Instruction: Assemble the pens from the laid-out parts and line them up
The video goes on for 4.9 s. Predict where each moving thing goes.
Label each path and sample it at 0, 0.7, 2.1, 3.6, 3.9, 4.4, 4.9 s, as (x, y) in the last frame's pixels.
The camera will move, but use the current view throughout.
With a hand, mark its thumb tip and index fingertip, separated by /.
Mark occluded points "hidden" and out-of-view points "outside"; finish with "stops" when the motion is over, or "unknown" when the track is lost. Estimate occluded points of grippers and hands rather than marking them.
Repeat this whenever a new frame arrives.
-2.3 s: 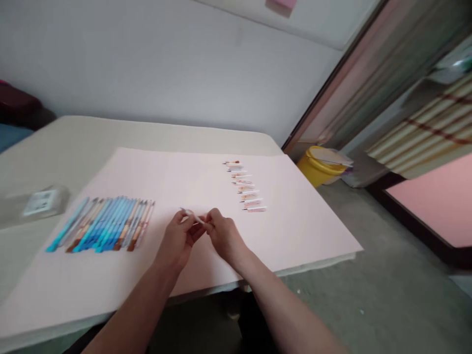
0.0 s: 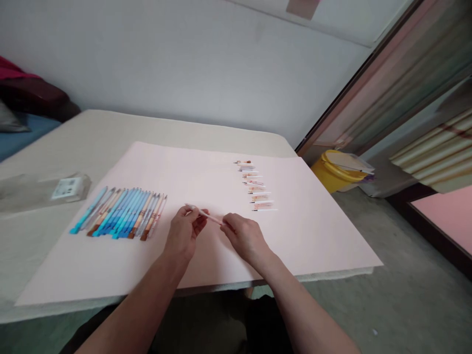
left hand: (201, 208)/(197, 209) (202, 207)/(199, 210) (198, 204)/(197, 206) (198, 203)/(194, 198) stops
right hand: (225, 226)/(227, 228) (221, 224)/(223, 228) (213, 223)/(214, 228) (215, 218)/(213, 229) stops

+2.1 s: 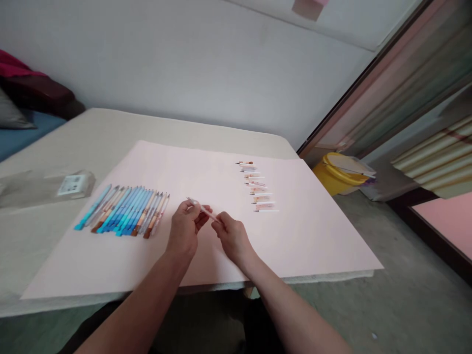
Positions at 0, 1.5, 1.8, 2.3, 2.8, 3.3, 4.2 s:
left hand: (201, 203)/(200, 205) (202, 203)/(198, 197) (204, 204)/(198, 197) (205, 206)/(199, 199) (202, 203)/(197, 200) (203, 205)/(196, 198) (194, 200)/(190, 202)
right hand: (216, 223)/(217, 227) (218, 217)/(216, 228) (218, 217)/(216, 228) (218, 217)/(215, 227) (218, 217)/(215, 228) (217, 218)/(215, 227) (222, 219)/(213, 208)

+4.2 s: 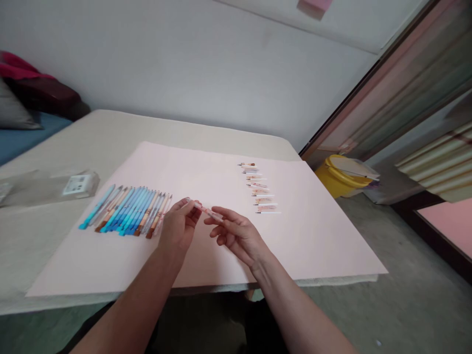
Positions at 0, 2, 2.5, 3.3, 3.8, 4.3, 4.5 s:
pink patterned pen barrel: (212, 214) hidden (167, 215) stops
translucent pen grip tip: (195, 204) hidden (173, 201) stops
left hand: (196, 201)/(192, 202) (223, 235)/(229, 240) (223, 236)/(229, 239) (223, 236)/(229, 240) (222, 236)/(229, 238) (217, 224)/(227, 216) (217, 220)/(224, 211)

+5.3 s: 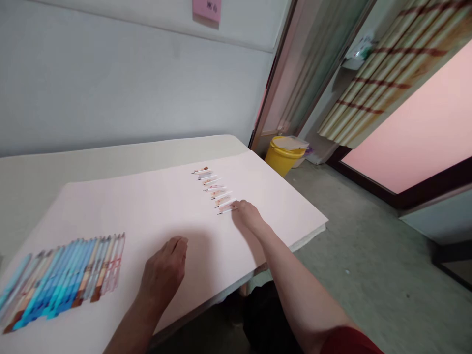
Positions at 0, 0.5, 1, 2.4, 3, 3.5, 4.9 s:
translucent pen grip tip: hidden hidden hidden (177, 242) (155, 240) (151, 238) (161, 238)
white pen refill: (229, 211) (227, 213) (224, 216) (179, 238) (177, 239) stops
left hand: (183, 249)/(188, 242) (184, 249)/(189, 243) (187, 253)/(192, 249) (175, 239)/(176, 240) (152, 238)/(153, 237) (154, 234)/(155, 236) (170, 236)/(172, 237)
right hand: (240, 210)/(233, 207) (238, 212)/(232, 209) (233, 218)/(227, 217) (187, 245)/(184, 241) (187, 240)/(182, 244) (184, 238)/(179, 242) (181, 224)/(177, 230)

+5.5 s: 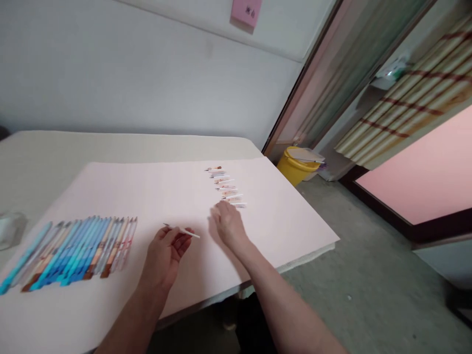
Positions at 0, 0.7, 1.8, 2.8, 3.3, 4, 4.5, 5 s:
pink patterned pen barrel: (237, 206) (238, 210) (201, 231) (193, 230) (188, 230) (185, 229) (184, 231) (181, 234)
translucent pen grip tip: (171, 227) (167, 226) (157, 228) (159, 225) (156, 223) (159, 223) stops
white pen refill: (184, 231) (179, 230) (173, 229) (174, 227) hidden hidden hidden hidden
left hand: (181, 228)/(177, 230) (175, 227)/(172, 229) (167, 226)/(163, 227) (170, 224)/(167, 226) (166, 222)/(164, 223) (168, 222)/(166, 224) stops
right hand: (217, 214)/(214, 209) (246, 213)/(243, 210) (210, 228)/(211, 232) (202, 229)/(202, 233) (195, 234)/(194, 234) (194, 234)/(192, 236) (192, 237)/(191, 233) (188, 236)/(191, 247)

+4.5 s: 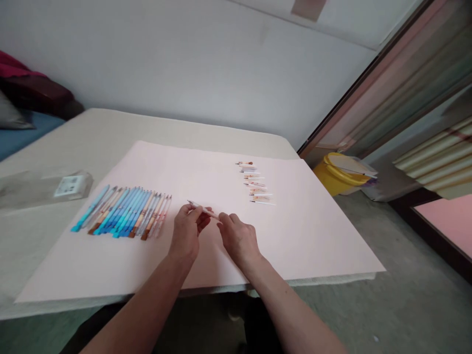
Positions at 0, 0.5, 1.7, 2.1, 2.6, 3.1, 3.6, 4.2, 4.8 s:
left hand: (204, 206)/(202, 207) (204, 204)/(201, 209) (200, 205)/(196, 197) (202, 205)/(196, 200) (205, 204)/(197, 200) (205, 207)/(197, 197) (204, 205)/(197, 199) (205, 206)/(195, 196) (197, 204)/(185, 200)
right hand: (220, 224)/(219, 220) (218, 222)/(219, 233) (217, 221)/(215, 230) (218, 220)/(215, 230) (217, 221)/(215, 230) (218, 220)/(215, 229) (217, 222)/(214, 230) (218, 221)/(215, 229) (212, 223)/(208, 229)

